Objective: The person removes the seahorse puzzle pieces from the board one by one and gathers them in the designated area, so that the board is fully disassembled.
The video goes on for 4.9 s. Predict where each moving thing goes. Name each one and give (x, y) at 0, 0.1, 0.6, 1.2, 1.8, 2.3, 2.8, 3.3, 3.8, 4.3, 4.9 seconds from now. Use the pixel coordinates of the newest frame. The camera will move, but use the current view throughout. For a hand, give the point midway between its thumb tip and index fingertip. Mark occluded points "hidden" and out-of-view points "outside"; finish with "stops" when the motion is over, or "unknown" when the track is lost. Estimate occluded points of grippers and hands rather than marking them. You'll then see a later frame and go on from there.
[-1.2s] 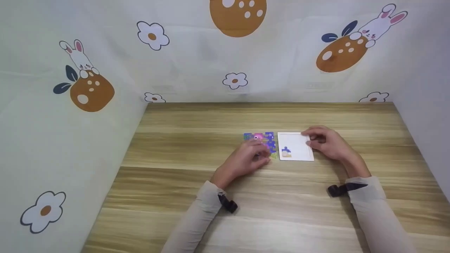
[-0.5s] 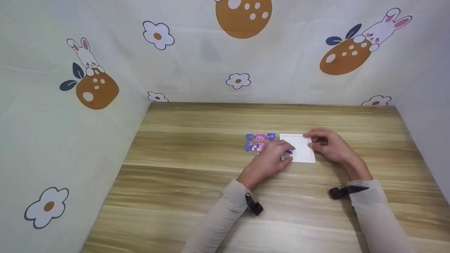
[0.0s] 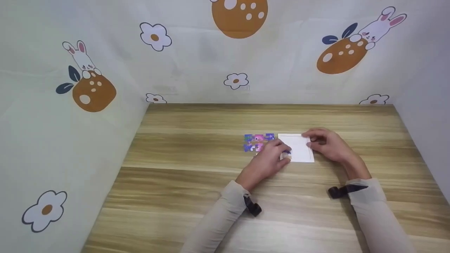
blue and beige puzzle piece: (286, 155) (286, 155) (287, 152) (287, 154) (272, 146) (254, 145) (248, 152) (247, 156) stops
left hand: (287, 157) (287, 157) (286, 154) (287, 156) (272, 148) (253, 146) (246, 154) (246, 158) stops

